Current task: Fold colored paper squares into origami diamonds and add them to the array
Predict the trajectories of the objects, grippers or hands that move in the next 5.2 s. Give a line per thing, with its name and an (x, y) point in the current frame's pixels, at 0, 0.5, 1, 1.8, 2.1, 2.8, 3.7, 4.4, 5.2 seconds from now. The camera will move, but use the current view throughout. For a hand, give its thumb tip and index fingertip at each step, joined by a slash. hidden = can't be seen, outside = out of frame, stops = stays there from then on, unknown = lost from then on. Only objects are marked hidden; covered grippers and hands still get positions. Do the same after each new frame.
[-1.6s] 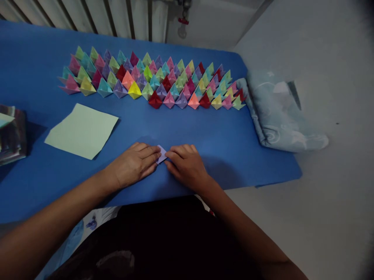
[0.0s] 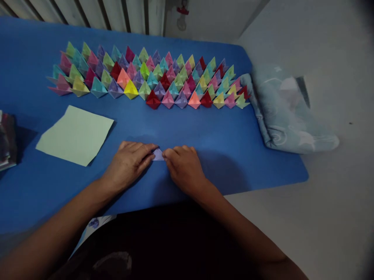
small lavender origami paper: (158, 156) (159, 155) (158, 155) (160, 156) (159, 153) (155, 145) (162, 159) (165, 166) (163, 169)
right hand: (166, 156)/(163, 158) (166, 158)/(163, 158) (162, 156)/(163, 158) (174, 157)/(169, 154) (179, 157)/(175, 152) (174, 156)/(171, 153) (170, 162)/(160, 160) (167, 159)/(167, 163) (164, 162)/(167, 171)

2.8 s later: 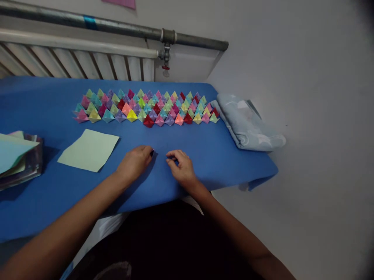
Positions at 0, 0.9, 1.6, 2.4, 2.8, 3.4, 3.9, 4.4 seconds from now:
small lavender origami paper: (152, 152) (157, 157) (159, 163) (158, 165) (157, 168) stops
left hand: (150, 154)/(150, 157) (156, 158)/(155, 154) (160, 167)/(157, 165) (158, 168)/(151, 175) (155, 166)/(151, 174) (149, 167)/(152, 168) (151, 173)/(156, 174) (153, 174)/(154, 175)
right hand: (167, 159)/(164, 157) (163, 160)/(156, 159) (161, 157)/(161, 162) (158, 159)/(161, 168) (155, 162)/(158, 168) (155, 167)/(152, 166) (162, 174)/(155, 173) (159, 174)/(158, 175)

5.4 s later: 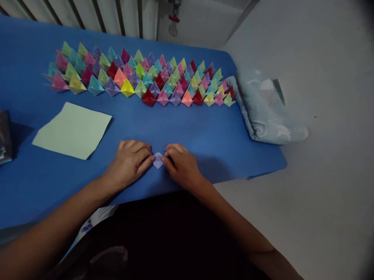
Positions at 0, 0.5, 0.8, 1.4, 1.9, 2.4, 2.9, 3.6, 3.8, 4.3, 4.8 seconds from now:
small lavender origami paper: (158, 160) (158, 160) (158, 161) (158, 160) (157, 163) (155, 163) (154, 163) (159, 161) (158, 161) (154, 150) (153, 153)
left hand: (155, 157)/(151, 159) (155, 155)/(150, 159) (155, 154)/(150, 158) (150, 165)/(159, 159) (145, 166)/(157, 161) (142, 166)/(154, 160) (142, 167)/(154, 161) (158, 155)/(157, 158) (156, 156)/(159, 157) (154, 155)/(150, 145) (151, 155)/(152, 156)
right hand: (161, 156)/(163, 160) (161, 153)/(165, 160) (161, 154)/(165, 160) (164, 156)/(168, 158) (157, 157)/(156, 159) (155, 157)/(157, 157) (156, 157)/(156, 156) (169, 152)/(173, 151) (170, 151)/(174, 150) (155, 158)/(160, 156) (157, 155)/(155, 158)

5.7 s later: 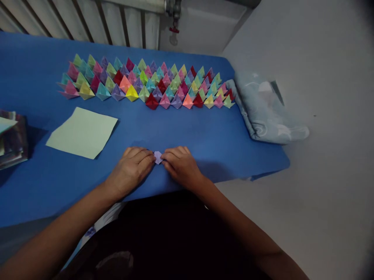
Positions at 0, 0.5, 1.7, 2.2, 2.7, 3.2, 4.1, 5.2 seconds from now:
left hand: (154, 162)/(156, 158) (156, 156)/(152, 160) (156, 152)/(150, 158) (153, 161)/(160, 156) (152, 165)/(160, 157) (146, 165)/(153, 158) (144, 165)/(152, 159) (152, 162)/(152, 157)
right hand: (161, 160)/(159, 159) (161, 153)/(162, 157) (161, 152)/(165, 158) (162, 152)/(165, 157) (163, 153)/(164, 155) (157, 153)/(158, 154) (157, 156)/(158, 154) (163, 147)/(166, 145)

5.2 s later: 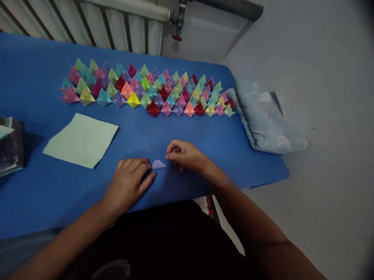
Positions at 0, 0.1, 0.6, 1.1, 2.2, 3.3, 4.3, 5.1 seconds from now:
small lavender origami paper: (158, 165) (158, 165) (162, 168) (158, 125) (156, 119) (151, 120) (157, 130) (157, 132)
left hand: (153, 172)/(152, 167) (155, 170)/(152, 163) (156, 164)/(157, 164) (155, 122)/(155, 125) (149, 115)/(149, 118) (148, 116)/(146, 117) (153, 124)/(158, 120) (154, 124)/(156, 128)
right hand: (164, 157)/(167, 155) (164, 148)/(166, 145) (164, 132)/(167, 131) (165, 122)/(165, 121) (164, 119)/(161, 121) (164, 122)/(161, 126) (160, 126)/(157, 129) (159, 127)/(157, 130)

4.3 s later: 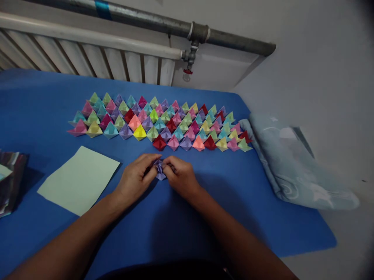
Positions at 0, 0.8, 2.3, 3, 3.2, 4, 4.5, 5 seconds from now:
small lavender origami paper: (160, 170) (160, 173) (156, 177) (159, 172) stops
left hand: (156, 166)/(162, 159) (158, 166)/(159, 168) (154, 172)/(159, 169) (156, 168)/(160, 164) (156, 168)/(159, 168) (155, 169)/(156, 173) (155, 167)/(156, 170) (154, 170)/(154, 173)

